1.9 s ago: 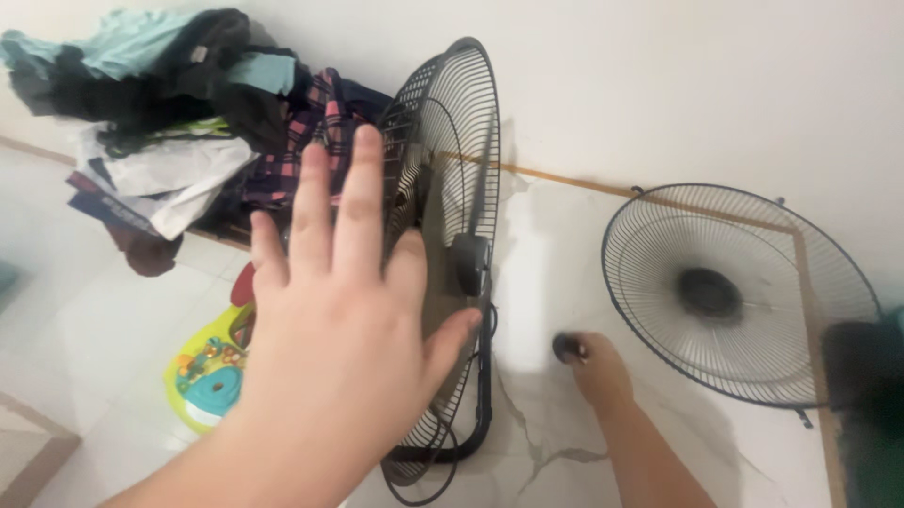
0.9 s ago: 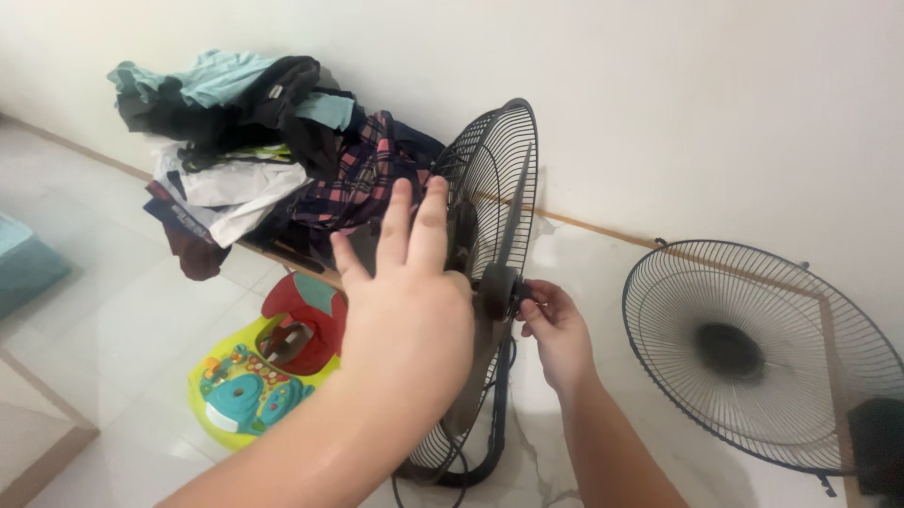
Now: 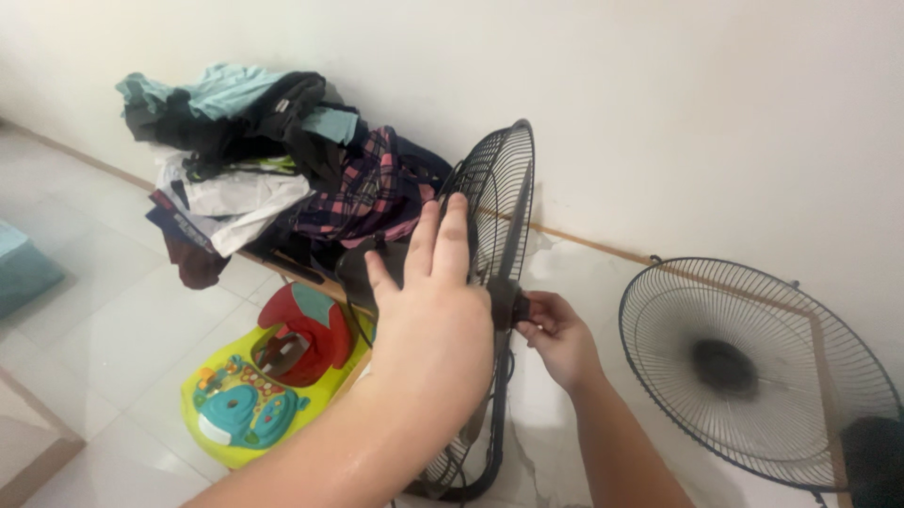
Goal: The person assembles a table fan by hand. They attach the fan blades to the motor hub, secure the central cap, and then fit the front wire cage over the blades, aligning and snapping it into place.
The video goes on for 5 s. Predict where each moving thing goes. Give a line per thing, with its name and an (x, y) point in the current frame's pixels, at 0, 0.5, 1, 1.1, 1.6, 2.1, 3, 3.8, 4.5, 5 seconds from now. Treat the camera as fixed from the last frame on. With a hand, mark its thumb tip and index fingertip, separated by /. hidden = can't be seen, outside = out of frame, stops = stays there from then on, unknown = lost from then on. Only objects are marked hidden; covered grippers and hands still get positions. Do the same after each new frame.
black table fan: (480, 286) (479, 279) (481, 285) (479, 283) (474, 266) (477, 277) (486, 273) (487, 271) (498, 269) (488, 262)
left hand: (481, 331)/(469, 315) (489, 326)/(477, 319) (475, 324)/(467, 323) (479, 324)/(470, 326) (485, 320)/(473, 322) (489, 317)/(477, 320) (492, 320)/(479, 317) (506, 321)/(485, 321) (501, 304)/(492, 303) (509, 298)/(486, 253)
right hand: (521, 328)/(525, 299) (530, 300)/(526, 305) (540, 299)/(536, 301) (540, 291)/(527, 310) (525, 306)/(527, 305) (537, 286)/(508, 306) (538, 287)/(515, 313) (527, 280)/(509, 297) (541, 282)/(521, 304) (559, 285)/(529, 299)

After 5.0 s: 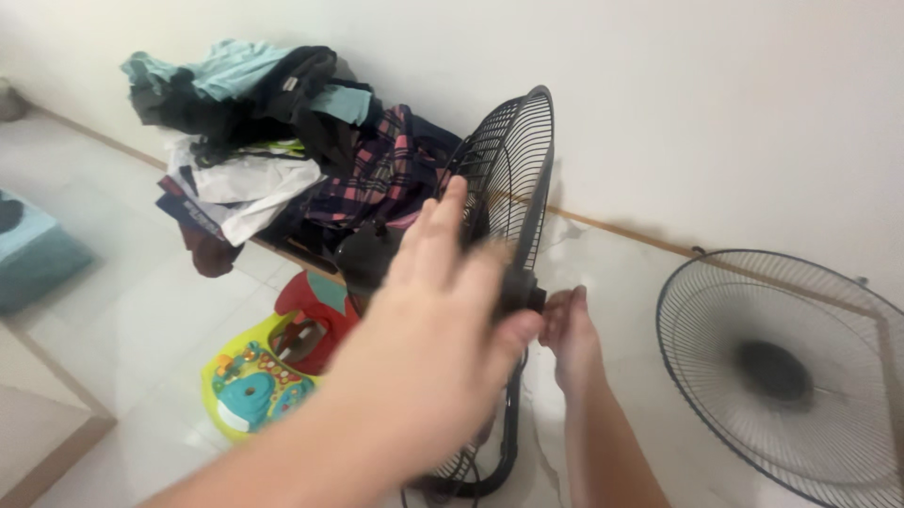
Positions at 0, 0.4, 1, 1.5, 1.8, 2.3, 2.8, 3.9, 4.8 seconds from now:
small black fan blade cap: (538, 299) (567, 308) (568, 310) (583, 314) (575, 307) (581, 306) (578, 311) (568, 300) (558, 309)
black table fan: (492, 279) (501, 298) (493, 295) (509, 299) (506, 297) (508, 295) hidden (529, 292) (529, 288)
left hand: (516, 323)/(489, 268) (416, 317)/(440, 223) (414, 330)/(453, 217) (417, 325)/(444, 221) (415, 323)/(442, 224) (416, 320)/(441, 228) unknown
right hand: (582, 287)/(548, 301) (563, 307)/(567, 294) (560, 325)/(565, 290) (581, 320)/(577, 299) (584, 304)/(574, 314) (596, 286)/(580, 327) (591, 292)/(584, 336) (580, 287)/(572, 288) (567, 297)/(564, 297)

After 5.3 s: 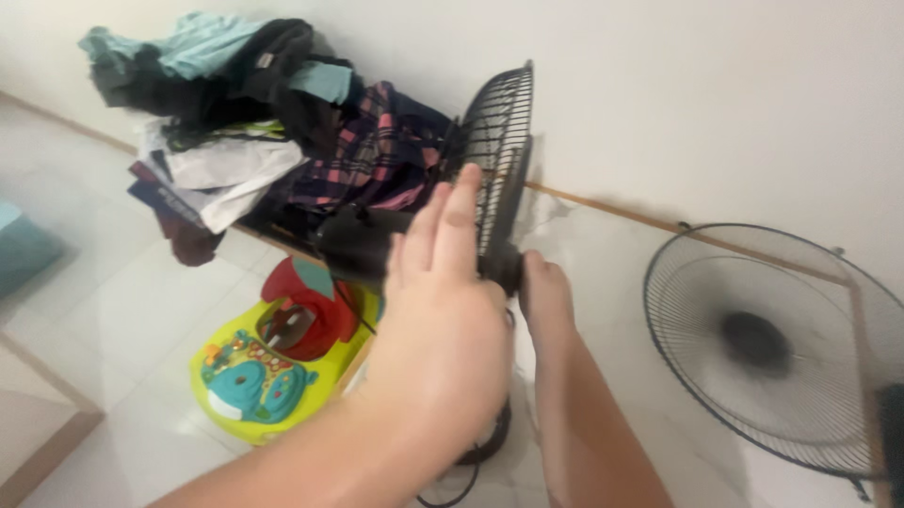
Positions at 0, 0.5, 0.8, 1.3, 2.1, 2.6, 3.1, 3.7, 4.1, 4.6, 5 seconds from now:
left hand: (488, 300)/(471, 225) (487, 324)/(469, 319) (480, 316)/(473, 309) (486, 311)/(471, 309) (488, 315)/(469, 312) (485, 315)/(467, 317) (488, 318)/(467, 313) (485, 314)/(470, 318) (495, 310)/(472, 318) (489, 312)/(479, 316) (516, 294)/(491, 237)
right hand: (532, 251)/(523, 281) (531, 258)/(526, 286) (527, 272)/(530, 263) (532, 259)/(524, 278) (529, 287)/(531, 274) (556, 257)/(537, 286) (529, 289)/(534, 276) (531, 282)/(536, 279) (532, 254)/(496, 271) (526, 257)/(497, 271) (499, 246)/(455, 215)

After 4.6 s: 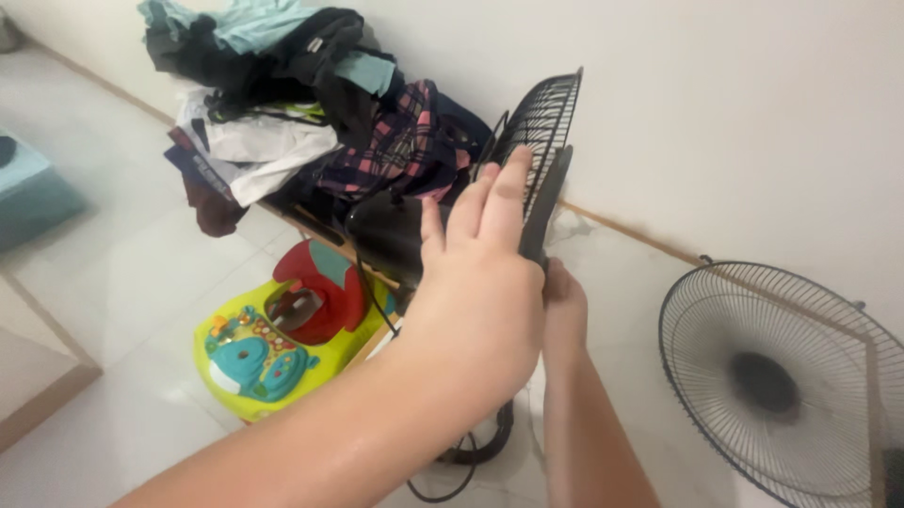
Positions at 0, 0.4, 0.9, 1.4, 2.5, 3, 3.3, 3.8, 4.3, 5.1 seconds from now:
black table fan: (501, 257) (513, 261) (501, 259) (511, 261) (504, 262) (504, 256) (508, 257) (488, 266) (497, 260) (476, 274)
left hand: (524, 307)/(512, 310) (554, 293)/(536, 235) (548, 284)/(525, 168) (569, 288)/(540, 173) (535, 379)/(549, 239) (564, 364)/(599, 285) (534, 410)/(541, 325) (429, 471)/(450, 432) (422, 451)/(432, 442) (426, 454)/(425, 445)
right hand: (553, 263)/(522, 272) (536, 246)/(499, 209) (544, 249)/(504, 225) (543, 265)/(516, 239) (507, 405)/(514, 401) (511, 332)/(486, 308) (496, 363)/(476, 352) (498, 333)/(487, 329) (512, 349)/(508, 342) (513, 374)/(520, 356)

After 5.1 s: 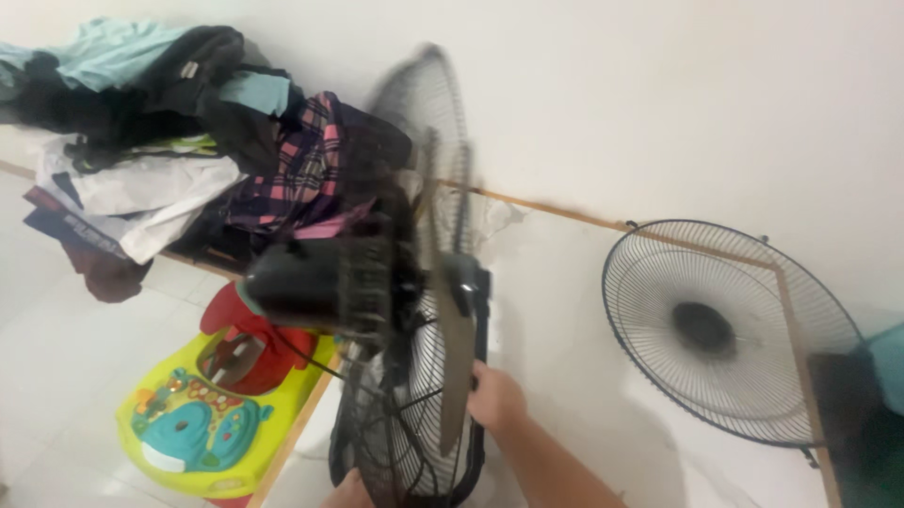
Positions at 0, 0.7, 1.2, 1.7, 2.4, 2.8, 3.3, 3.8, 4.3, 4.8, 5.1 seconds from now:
small black fan blade cap: (477, 285) outside (579, 487) (544, 450) (533, 389) (531, 372) (530, 354) (527, 373) (523, 385) stops
black table fan: (403, 289) (540, 424) (530, 393) (527, 374) (538, 327) (537, 315) (537, 286) (539, 292) (537, 297) (529, 295) (521, 273)
left hand: (392, 491)/(390, 481) (386, 452)/(394, 413) (423, 496)/(439, 477) (467, 414)/(477, 403) (431, 381)/(441, 372) (414, 381)/(422, 371) (338, 237)/(383, 230) (346, 231)/(393, 246) (342, 236)/(387, 245) (322, 242)/(352, 226) (318, 252)/(343, 240)
right hand: (461, 386)/(466, 364) outside/(519, 504) (595, 507)/(604, 476) (573, 501)/(591, 476) (558, 468)/(582, 443) (567, 453)/(589, 442) (806, 358)/(727, 325) (797, 359)/(710, 345) (795, 364)/(709, 350) (777, 384)/(721, 369) (745, 441)/(741, 441)

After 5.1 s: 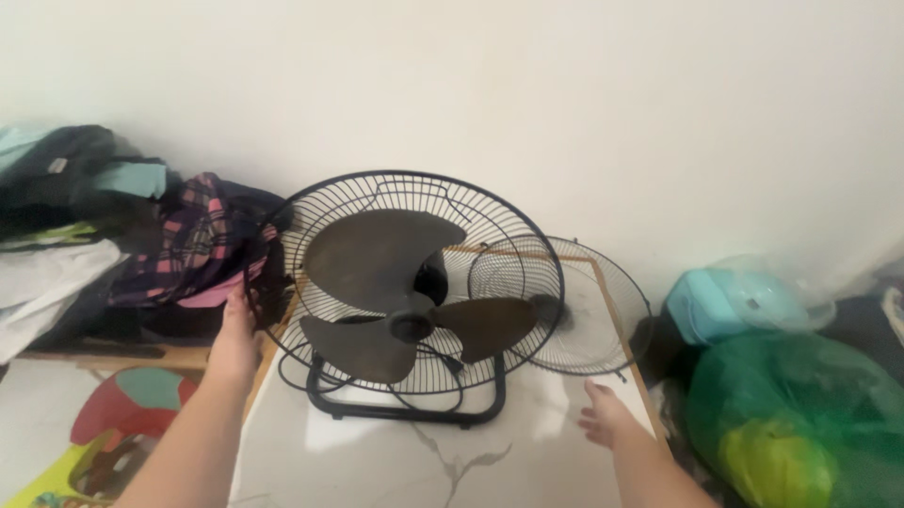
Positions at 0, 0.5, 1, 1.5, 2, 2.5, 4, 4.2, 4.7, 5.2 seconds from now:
round front wire fan cage: (551, 312) (550, 319) (570, 316) (718, 349) (811, 486) (672, 494) (426, 490) (423, 489) (435, 487) (435, 455)
left hand: (233, 295)/(252, 287) (234, 299)/(245, 285) (223, 307)/(238, 293) (230, 309)/(245, 297) (347, 383)/(328, 341) (395, 384)/(389, 327) (353, 348)/(349, 355) (334, 349)/(331, 363) (318, 351)/(331, 361) (298, 316)/(308, 327)
right hand: (588, 379)/(590, 385) (566, 394)/(580, 379) (601, 357)/(609, 355) (848, 324)/(833, 345) outside outside/(903, 408) (351, 327)/(380, 322) (399, 411)/(389, 352) (619, 394)/(594, 381) (600, 397)/(578, 406)

